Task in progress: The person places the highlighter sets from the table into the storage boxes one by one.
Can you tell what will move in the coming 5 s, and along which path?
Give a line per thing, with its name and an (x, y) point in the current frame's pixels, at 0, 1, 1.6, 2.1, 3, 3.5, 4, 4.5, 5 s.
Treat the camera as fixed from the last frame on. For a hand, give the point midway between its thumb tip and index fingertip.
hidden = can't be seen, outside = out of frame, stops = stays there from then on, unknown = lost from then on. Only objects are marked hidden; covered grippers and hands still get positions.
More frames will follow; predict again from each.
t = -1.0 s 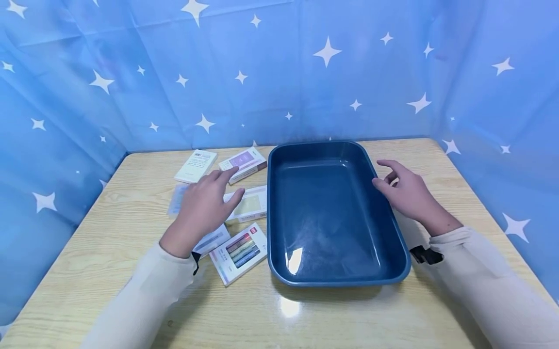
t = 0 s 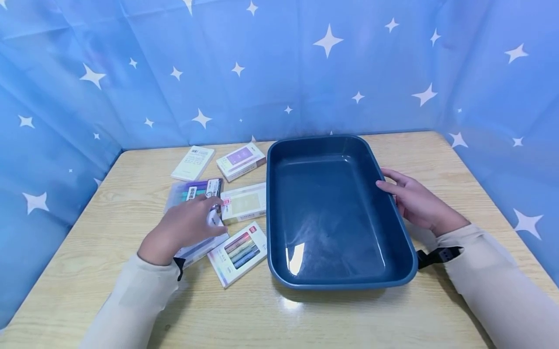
white highlighter box with pale green panel and purple stripe: (199, 245) (203, 241) (205, 241) (205, 240) (204, 238) (210, 232) (225, 227) (241, 219) (257, 220)
left hand: (230, 217) (228, 225) (229, 224) (228, 223) (226, 219) (231, 213) (243, 213) (258, 211) (274, 209)

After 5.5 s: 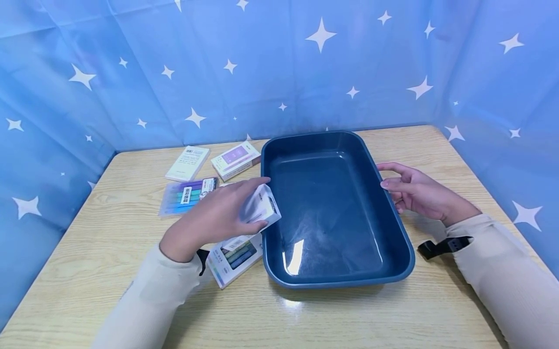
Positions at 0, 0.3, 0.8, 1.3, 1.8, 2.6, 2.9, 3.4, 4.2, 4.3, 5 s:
white highlighter box with pale green panel and purple stripe: (252, 213) (254, 212) (255, 208) (257, 208) (258, 208) (270, 206) (276, 205) (290, 212) (308, 230) (308, 232) (307, 239)
left hand: (276, 202) (276, 202) (279, 203) (279, 210) (278, 211) (285, 207) (291, 207) (304, 214) (323, 234) (323, 235) (323, 243)

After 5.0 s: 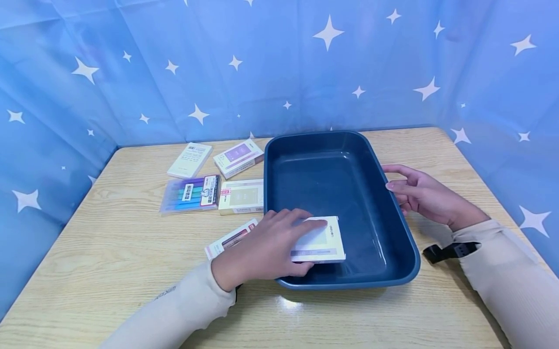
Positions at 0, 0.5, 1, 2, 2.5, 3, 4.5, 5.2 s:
left hand: (327, 244) (326, 247) (322, 253) (319, 252) (320, 254) (321, 249) (288, 203) (269, 211)

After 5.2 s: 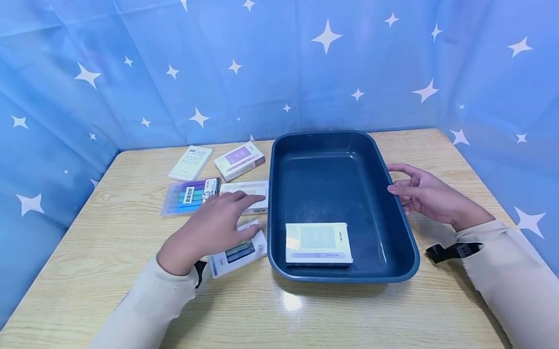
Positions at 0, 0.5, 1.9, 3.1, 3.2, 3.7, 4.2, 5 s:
white highlighter box with window and red logo: (237, 249) (237, 249) (236, 248) (237, 247) (237, 247) (236, 244) (236, 239) (236, 232)
left hand: (269, 214) (268, 234) (264, 244) (264, 242) (264, 240) (264, 234) (262, 228) (259, 221)

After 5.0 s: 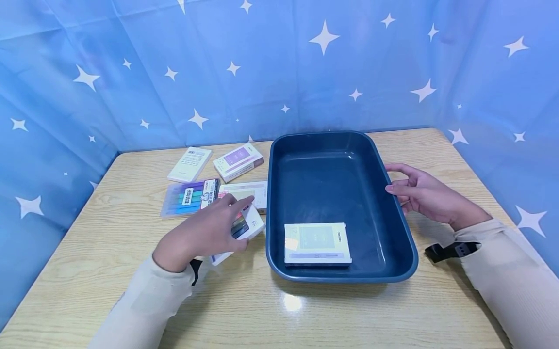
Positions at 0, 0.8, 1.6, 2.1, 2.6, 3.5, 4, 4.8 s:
white highlighter box with window and red logo: (234, 233) (239, 227) (248, 220) (252, 217) (258, 213) (264, 208) stops
left hand: (258, 222) (263, 215) (270, 213) (271, 211) (279, 207) (284, 208) stops

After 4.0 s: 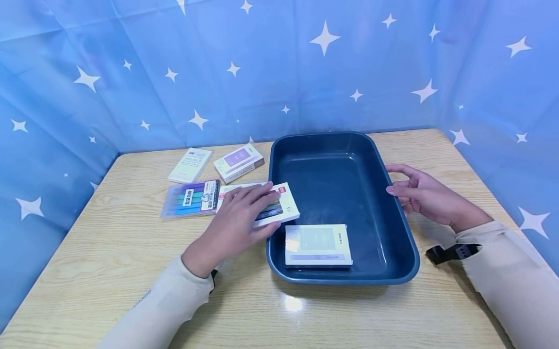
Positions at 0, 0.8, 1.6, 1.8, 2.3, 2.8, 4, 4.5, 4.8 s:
white highlighter box with window and red logo: (266, 207) (268, 207) (274, 204) (275, 203) (281, 199) (284, 198) (289, 198) (294, 195) (299, 196)
left hand: (287, 210) (289, 210) (296, 206) (298, 205) (304, 202) (307, 200) (313, 202) (317, 199) (322, 201)

